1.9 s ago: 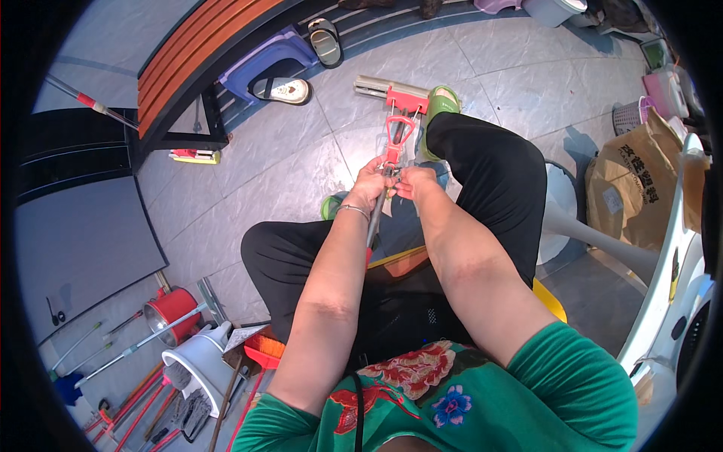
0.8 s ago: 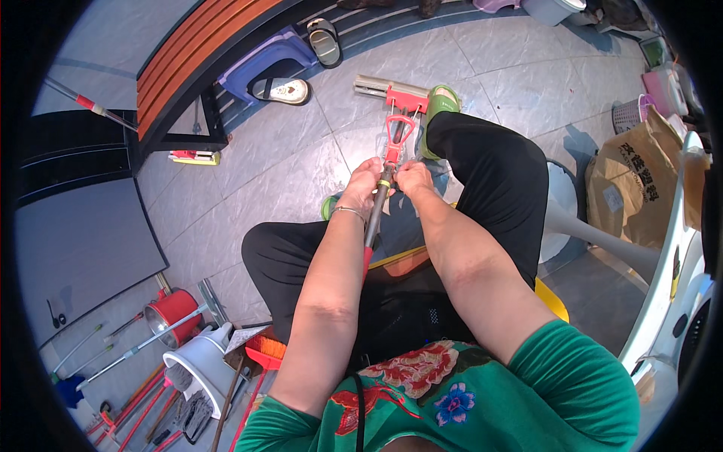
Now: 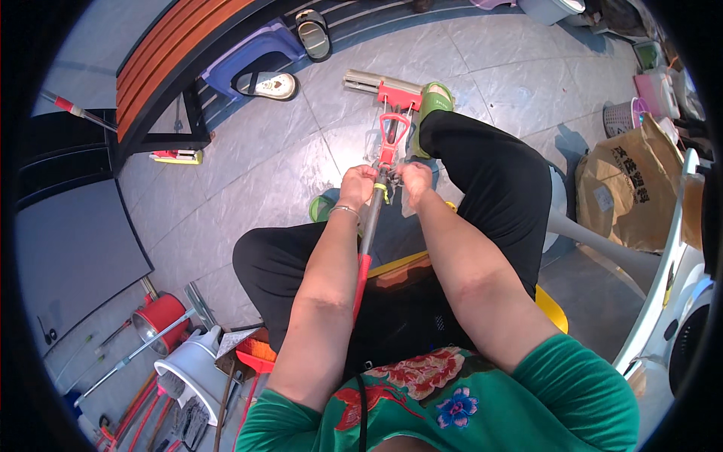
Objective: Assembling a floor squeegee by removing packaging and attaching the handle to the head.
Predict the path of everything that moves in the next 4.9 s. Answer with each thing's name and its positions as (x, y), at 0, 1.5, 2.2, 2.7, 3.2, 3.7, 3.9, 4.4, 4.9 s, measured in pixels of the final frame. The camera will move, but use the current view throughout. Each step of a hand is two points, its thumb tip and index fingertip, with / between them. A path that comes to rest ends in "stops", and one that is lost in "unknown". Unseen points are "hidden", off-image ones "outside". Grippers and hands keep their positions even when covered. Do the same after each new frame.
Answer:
clear plastic wrapping: (394, 186) (400, 165) (388, 175) (382, 175) (394, 205) (394, 179) (394, 179) (387, 182) (386, 184)
left hand: (373, 178)/(376, 177) (370, 174)/(369, 175) (358, 178)/(361, 174) (361, 192)/(365, 183) (382, 224)/(382, 219) (354, 177)/(355, 167) (383, 169)/(384, 150) (383, 182)/(387, 166) (384, 176)/(385, 171)
right hand: (398, 169)/(400, 171) (428, 138)/(427, 138) (426, 162)/(427, 159) (407, 164)/(409, 157) (388, 192)/(388, 189) (409, 173)/(405, 172) (406, 170)/(402, 173) (396, 179)/(396, 176) (395, 172)/(392, 171)

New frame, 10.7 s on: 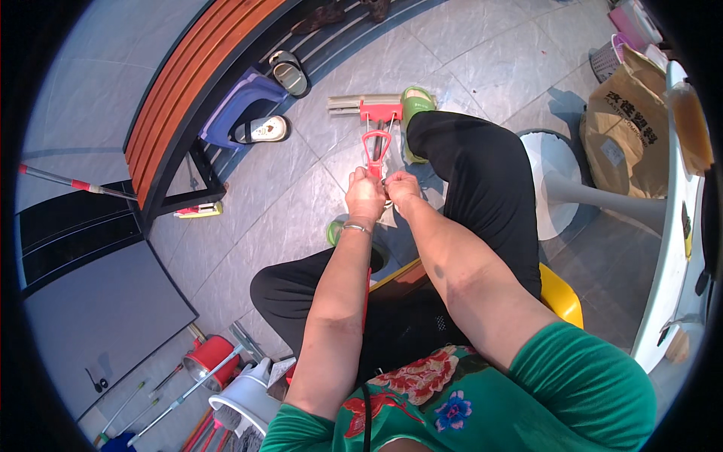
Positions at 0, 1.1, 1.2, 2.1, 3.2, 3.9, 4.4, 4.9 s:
red sponge mop with gray handle: (374, 169) (369, 171) (367, 175) (357, 193) (360, 193) (361, 195) (359, 196) (326, 200)
clear plastic wrapping: (387, 201) (375, 201) (374, 204) (366, 218) (368, 220) (375, 219) (372, 216) (349, 221)
left hand: (377, 187)/(376, 186) (368, 184)/(367, 186) (366, 187)/(365, 189) (358, 204)/(356, 205) (363, 210)/(361, 203) (364, 206)/(346, 200) (365, 222)/(363, 208) (342, 216)/(321, 198)
right hand: (388, 185)/(384, 182) (377, 184)/(377, 183) (376, 187)/(375, 187) (370, 204)/(369, 202) (370, 208)/(371, 204) (371, 206)/(368, 206) (367, 206)/(366, 209) (338, 204)/(343, 213)

